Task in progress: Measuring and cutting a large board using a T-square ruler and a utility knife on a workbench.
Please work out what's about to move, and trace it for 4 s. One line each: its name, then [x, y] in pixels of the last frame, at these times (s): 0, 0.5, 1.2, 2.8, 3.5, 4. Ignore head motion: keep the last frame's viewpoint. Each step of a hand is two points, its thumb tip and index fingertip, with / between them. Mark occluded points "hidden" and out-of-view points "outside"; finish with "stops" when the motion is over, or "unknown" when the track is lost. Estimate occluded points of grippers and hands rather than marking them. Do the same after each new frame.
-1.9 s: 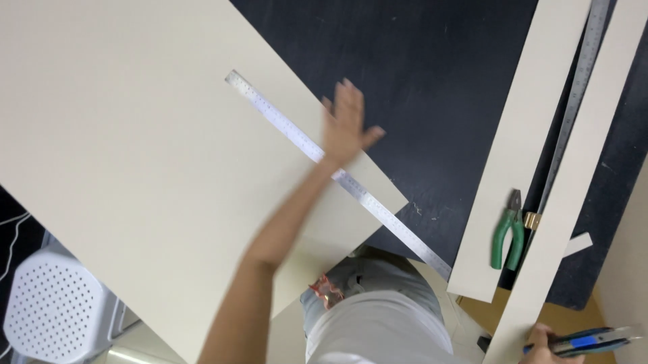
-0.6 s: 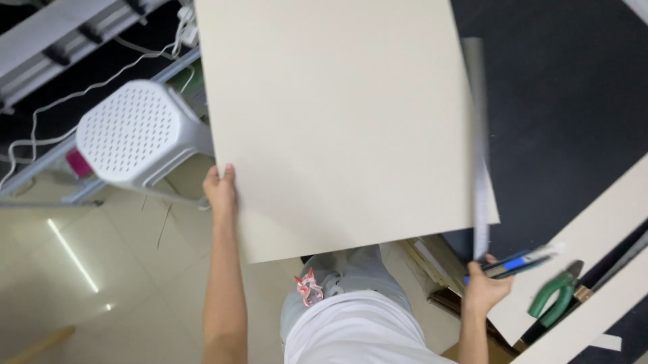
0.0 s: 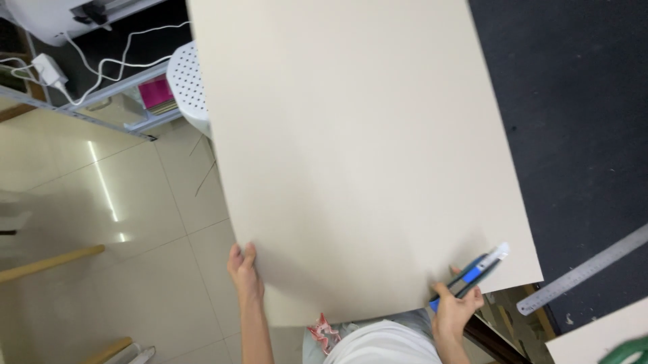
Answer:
large cream board: [354, 152] [185, 143] [221, 81] hidden hidden hidden
blue and black utility knife: [471, 275] [372, 220] [456, 283] outside outside outside
left hand: [250, 244]/[251, 242] [237, 256]/[228, 256] [315, 151]/[313, 154] outside outside outside
right hand: [436, 283]/[458, 269] [348, 238]/[363, 221] [428, 284]/[444, 274] outside outside outside

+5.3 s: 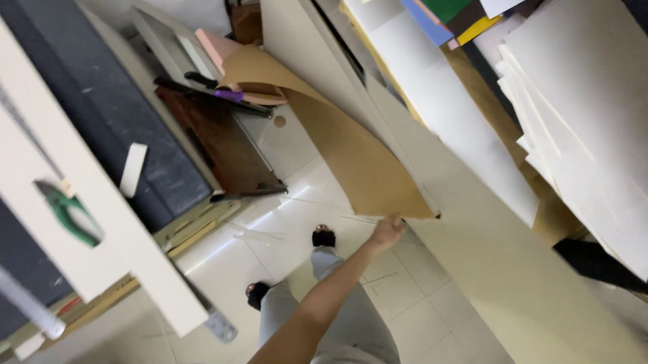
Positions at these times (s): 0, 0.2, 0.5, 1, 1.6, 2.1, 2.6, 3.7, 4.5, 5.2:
large cream board: hidden hidden hidden outside [65, 262] outside outside outside outside outside
blue and black utility knife: hidden hidden hidden hidden hidden hidden hidden [128, 250] [205, 298] [118, 330]
left hand: [409, 224]/[403, 211] [408, 273]/[407, 260] [402, 334]/[401, 304] outside/[308, 306] outside outside outside outside outside outside

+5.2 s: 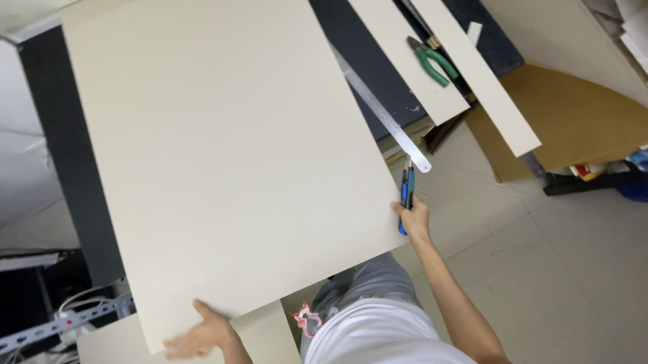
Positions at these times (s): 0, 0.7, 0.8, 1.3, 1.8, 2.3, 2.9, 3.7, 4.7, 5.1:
large cream board: [228, 152] [238, 160] [239, 152] [238, 185] [268, 214] [205, 160] [167, 121] [174, 122] stops
blue and black utility knife: [406, 194] [406, 227] [406, 214] [372, 148] [451, 257] [287, 248] [329, 130] [365, 75] stops
long steel ruler with wooden stop: [420, 25] [420, 25] [420, 25] [420, 25] [420, 25] [420, 25] [420, 25] [420, 25] [436, 16] [371, 62]
long narrow cream board strip: [476, 69] [476, 69] [476, 69] [476, 69] [476, 69] [476, 69] [476, 69] outside outside outside
left hand: [193, 300]/[168, 344] [234, 312]/[226, 318] [233, 310]/[225, 315] [195, 354]/[177, 354] outside outside [162, 188]/[149, 173] [240, 149]/[221, 136] [239, 150]/[224, 137] [276, 135]/[280, 122]
right hand: [394, 202]/[400, 197] [394, 229]/[399, 218] [394, 220]/[397, 209] [360, 159]/[357, 132] [417, 253]/[418, 231] [287, 265]/[283, 245] [325, 150]/[336, 140] [474, 35]/[488, 27] [460, 29]/[469, 32] [414, 57]/[425, 60]

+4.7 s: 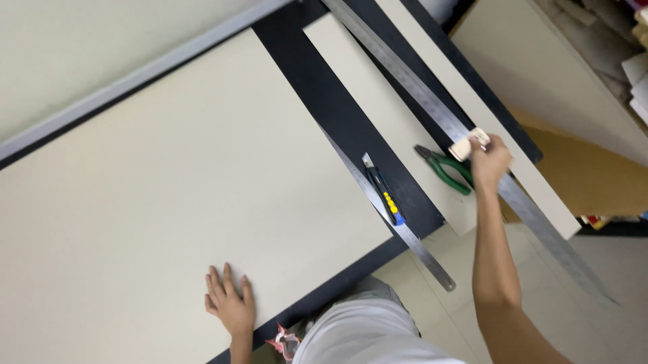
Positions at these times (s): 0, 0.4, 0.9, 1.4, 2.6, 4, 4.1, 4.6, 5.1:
long steel ruler with wooden stop: [446, 121] [388, 208] [244, 280] [229, 297] [222, 300] [214, 305] [214, 304] [171, 319] [137, 328]
left hand: [244, 277]/[226, 263] [286, 276]/[287, 252] [231, 279]/[247, 259] [213, 296]/[229, 276] [208, 301]/[222, 278] [207, 299]/[224, 276] [207, 299]/[224, 276] [178, 309]/[194, 284] [128, 323]/[135, 307]
right hand: [472, 136]/[480, 135] [435, 208]/[446, 205] [285, 235]/[299, 229] [272, 256]/[280, 246] [269, 260]/[249, 260] [289, 289]/[257, 253] [292, 294]/[262, 257] [303, 271]/[275, 243] [325, 253]/[302, 221]

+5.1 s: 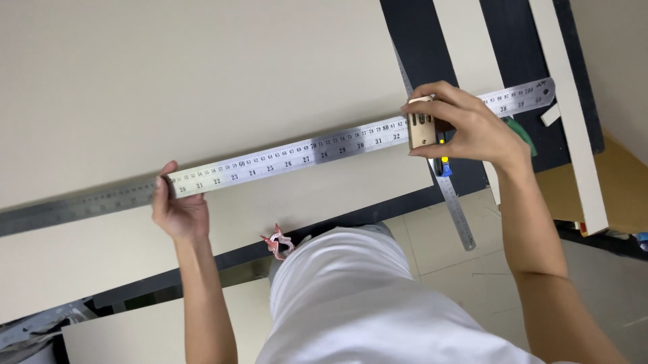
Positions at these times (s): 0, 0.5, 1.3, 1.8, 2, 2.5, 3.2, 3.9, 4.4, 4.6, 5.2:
long steel ruler with wooden stop: [187, 182] [213, 170] [207, 169] [210, 170] [206, 170] [205, 171] [199, 170] [215, 168] [197, 169] [207, 166] [205, 168]
left hand: [163, 179]/[170, 166] [290, 150]/[295, 137] [389, 144]/[384, 130] [390, 143]/[383, 129] [389, 143]/[383, 130] [390, 144]/[383, 131] [392, 147]/[386, 134] [397, 143]/[389, 132] [394, 143]/[383, 131] stops
right hand: [413, 154]/[406, 111] [410, 160]/[401, 122] [433, 162]/[422, 110] [427, 155]/[422, 114] [428, 154]/[423, 111] [427, 154]/[422, 107] [429, 157]/[424, 111] [437, 158]/[426, 109] [437, 155]/[428, 101] stops

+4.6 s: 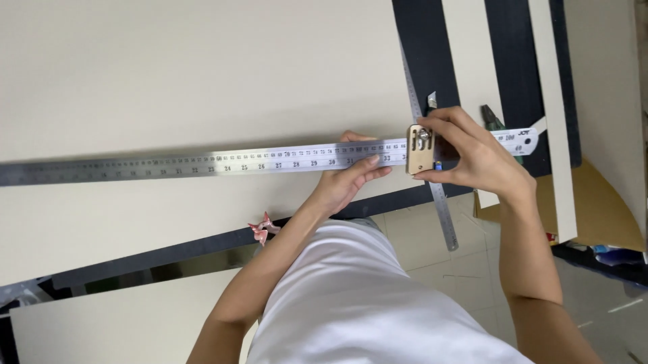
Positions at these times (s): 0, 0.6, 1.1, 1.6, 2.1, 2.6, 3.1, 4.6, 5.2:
left hand: [376, 161]/[371, 145] [377, 159]/[369, 143] [379, 159]/[370, 144] [391, 163]/[374, 139] [417, 148]/[402, 127] [416, 144]/[403, 128] [391, 131]/[401, 128] stops
right hand: [419, 180]/[417, 123] [417, 181]/[417, 124] [417, 180]/[417, 123] [417, 176]/[418, 120] [416, 176]/[414, 121] [420, 148]/[415, 124] [420, 149]/[418, 122] [418, 177]/[418, 120] [417, 175]/[419, 120]

